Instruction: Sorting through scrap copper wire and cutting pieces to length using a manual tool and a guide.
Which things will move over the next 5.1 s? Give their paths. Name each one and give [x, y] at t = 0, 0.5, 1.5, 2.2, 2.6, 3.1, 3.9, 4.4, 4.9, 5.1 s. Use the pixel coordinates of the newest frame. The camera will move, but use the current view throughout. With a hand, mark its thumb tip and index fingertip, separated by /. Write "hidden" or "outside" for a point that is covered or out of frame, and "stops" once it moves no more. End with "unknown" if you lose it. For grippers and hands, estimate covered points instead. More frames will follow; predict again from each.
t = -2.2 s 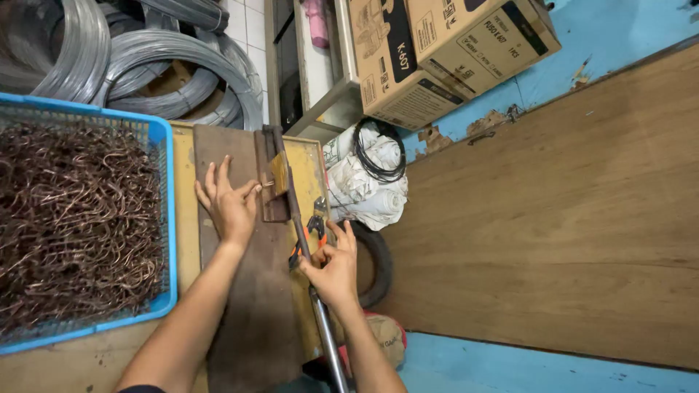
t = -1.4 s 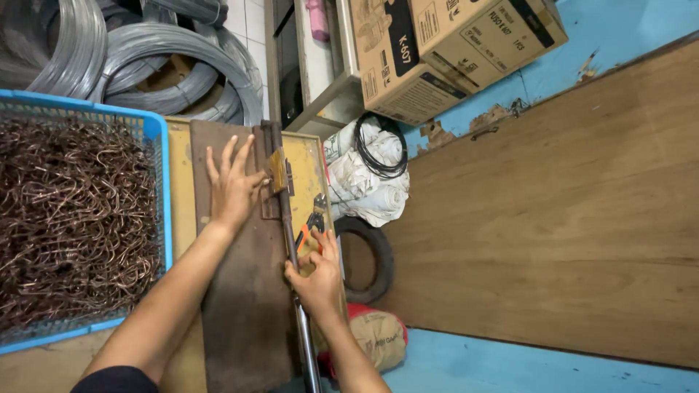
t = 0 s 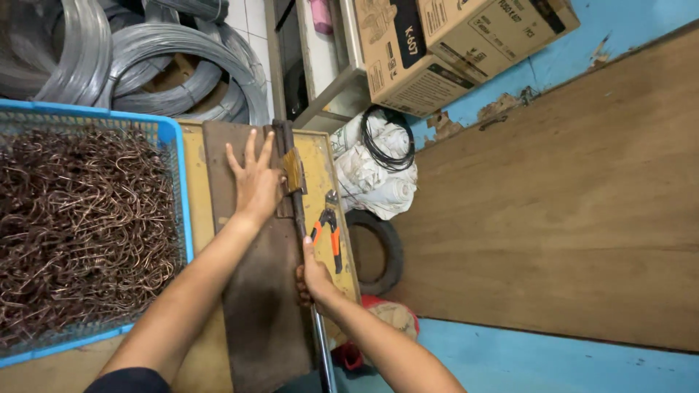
metal lever handle of the hand tool: [309, 271] [307, 266] [310, 270] [306, 268] [331, 270] [326, 271] [305, 274] [288, 240] stops
small bunch of copper wire pieces: [284, 178] [284, 175] [285, 178] [281, 181] [283, 185] [277, 209] [272, 237] [121, 213] hidden hidden
left hand: [281, 179]/[283, 182] [283, 178]/[283, 176] [286, 178]/[286, 173] [281, 179]/[279, 175] [282, 188]/[283, 184] [270, 212]/[267, 208] [260, 242]/[257, 236] [101, 222]/[94, 214] [64, 222]/[62, 199] outside
right hand: [308, 242]/[298, 282] [306, 238]/[295, 275] [310, 243]/[299, 281] [301, 259]/[313, 260] [318, 252]/[330, 249] [314, 254]/[328, 254] [287, 244]/[301, 224] [133, 200]/[139, 185] [106, 187]/[109, 177] outside

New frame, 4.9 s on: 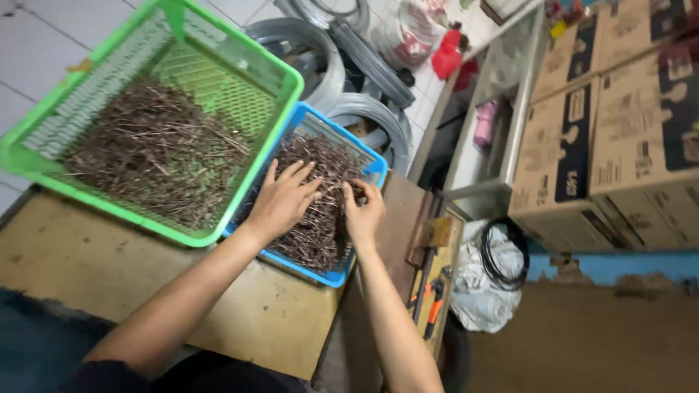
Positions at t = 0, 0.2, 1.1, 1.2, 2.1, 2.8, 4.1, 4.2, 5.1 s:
metal lever handle of the hand tool: [423, 284] [423, 284] [423, 284] [423, 284] [423, 284] [423, 284] [459, 329] [457, 326] [441, 326]
small bunch of copper wire pieces: hidden hidden hidden hidden [309, 194] [410, 226] [415, 237] [421, 239] [436, 242]
left hand: [317, 196]/[321, 183] [266, 182]/[264, 179] [172, 175]/[181, 167] [168, 172]/[177, 160] [296, 206]/[300, 191] [405, 225]/[404, 221] [412, 235]/[411, 232] [414, 238]/[415, 236] [434, 242]/[434, 239]
right hand: [345, 187]/[350, 182] [295, 174]/[297, 167] [203, 182]/[205, 175] [204, 178]/[207, 172] [321, 187]/[326, 184] [433, 263]/[444, 255] [455, 321]/[464, 327] [452, 321]/[462, 326] [435, 326]/[444, 329]

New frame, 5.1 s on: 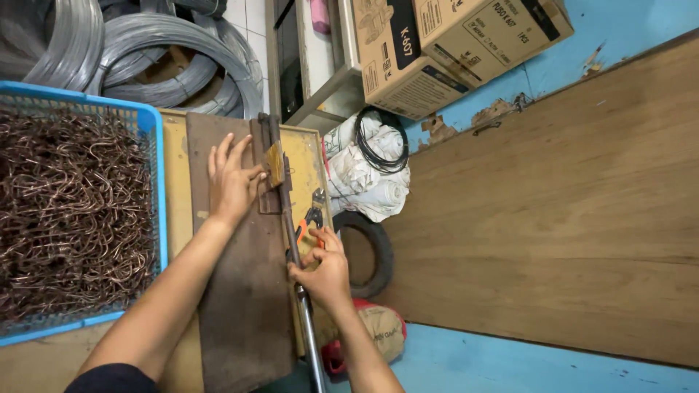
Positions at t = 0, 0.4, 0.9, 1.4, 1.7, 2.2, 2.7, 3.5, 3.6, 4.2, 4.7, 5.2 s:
metal lever handle of the hand tool: [297, 264] [294, 266] [293, 261] [292, 260] [290, 257] [291, 252] [290, 253] [292, 257] [292, 257] [290, 256] [298, 266] [311, 260]
right hand: [289, 269]/[301, 266] [284, 270]/[299, 270] [308, 229]/[270, 270] [295, 228]/[287, 269] [289, 233]/[279, 275] [289, 235]/[275, 274] [289, 237]/[277, 281] [291, 237]/[280, 278] [291, 236]/[281, 276] [285, 255]/[295, 257] [288, 251]/[301, 252] [298, 243]/[309, 242]

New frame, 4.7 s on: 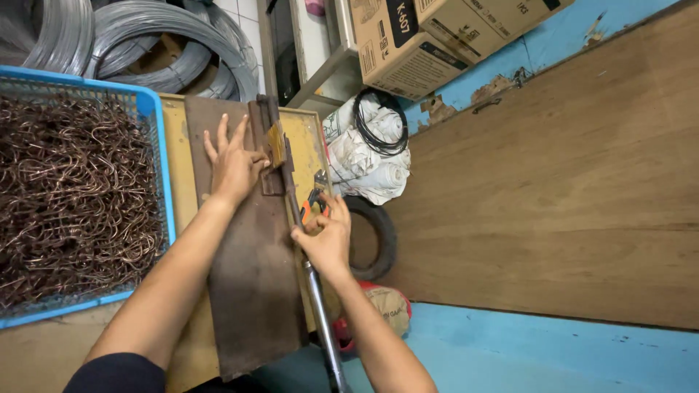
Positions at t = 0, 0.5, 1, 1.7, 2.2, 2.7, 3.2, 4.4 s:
metal lever handle of the hand tool: [304, 246] [317, 240] [303, 242] [266, 235] stops
small bunch of copper wire pieces: [269, 164] [275, 171] [268, 191] [207, 202] [58, 190] hidden hidden hidden
left hand: [267, 166]/[267, 160] [270, 170]/[270, 169] [256, 191]/[255, 185] [192, 203]/[188, 195] [44, 199]/[37, 192] outside outside outside
right hand: [293, 231]/[306, 232] [303, 223]/[314, 222] [292, 234]/[303, 233] [221, 207]/[227, 191] [76, 186]/[93, 177] outside outside outside

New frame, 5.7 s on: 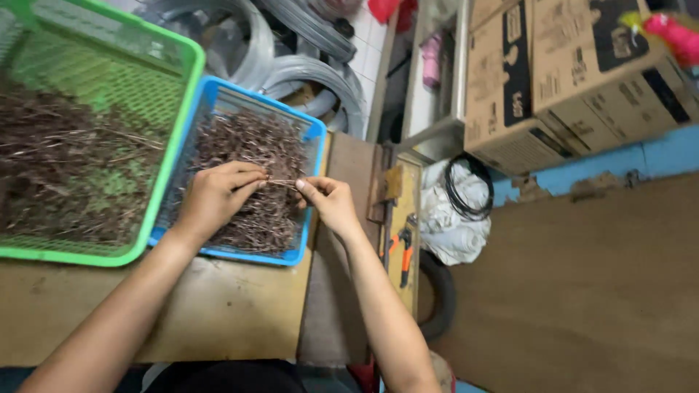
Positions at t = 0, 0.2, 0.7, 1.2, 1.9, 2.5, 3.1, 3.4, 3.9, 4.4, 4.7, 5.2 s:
metal lever handle of the hand tool: [384, 251] [384, 251] [398, 264] [396, 264] [443, 265] [429, 267] [411, 268] [403, 271] [406, 269] [404, 263] [395, 262] [396, 260]
small bunch of copper wire pieces: [282, 181] [322, 193] [370, 183] [373, 181] [379, 190] [386, 192] stops
left hand: [258, 188]/[264, 181] [306, 196]/[310, 192] [361, 181]/[361, 179] [361, 181]/[361, 178] [372, 191]/[370, 188] [378, 195]/[377, 193] [387, 193]/[387, 190] [387, 194]/[386, 191] [388, 190]/[387, 190] [391, 187]/[389, 191] [385, 189]/[385, 190] [387, 192]/[388, 190]
right hand: [299, 186]/[300, 184] [337, 196]/[335, 199] [387, 257]/[397, 259] [384, 268]/[391, 272] [427, 256]/[436, 260] [417, 265]/[424, 267] [398, 270]/[407, 270] [392, 273]/[400, 276] [419, 243]/[373, 262] [409, 242]/[393, 276] [396, 246]/[374, 281] [395, 246]/[373, 281]

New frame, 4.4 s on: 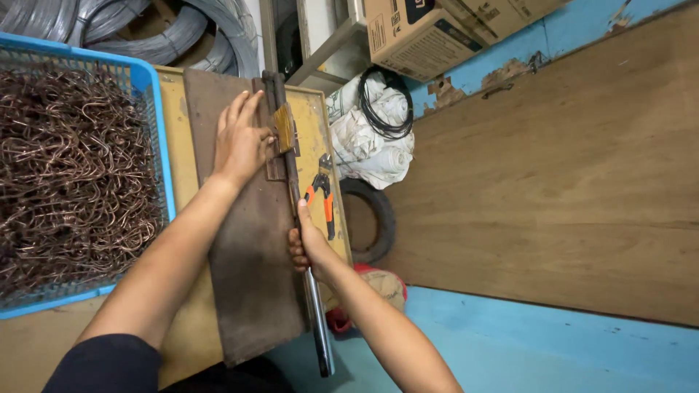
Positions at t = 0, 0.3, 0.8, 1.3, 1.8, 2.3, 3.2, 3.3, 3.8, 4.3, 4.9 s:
metal lever handle of the hand tool: [301, 229] [294, 228] [296, 225] [298, 226] [297, 225] [296, 225] [324, 228] [321, 231] [296, 231] [277, 218] [277, 218]
small bunch of copper wire pieces: [274, 139] [269, 140] [272, 140] [273, 141] [273, 140] [271, 140] [273, 172] [269, 179] [247, 174] [143, 207] [47, 173]
left hand: [273, 136]/[272, 142] [265, 141]/[266, 142] [271, 143]/[271, 141] [269, 145]/[271, 142] [271, 139]/[268, 132] [270, 141]/[269, 135] [265, 174]/[263, 171] [259, 180]/[258, 175] [234, 176]/[232, 168] [133, 216]/[127, 205] [22, 196]/[21, 184]
right hand: [307, 200]/[298, 243] [294, 207]/[280, 252] [294, 208]/[280, 251] [298, 207]/[284, 254] [295, 209]/[286, 247] [291, 221]/[300, 227] [309, 209]/[320, 210] [307, 213]/[319, 213] [288, 223]/[300, 222] [163, 198]/[165, 185] [91, 151]/[103, 147]

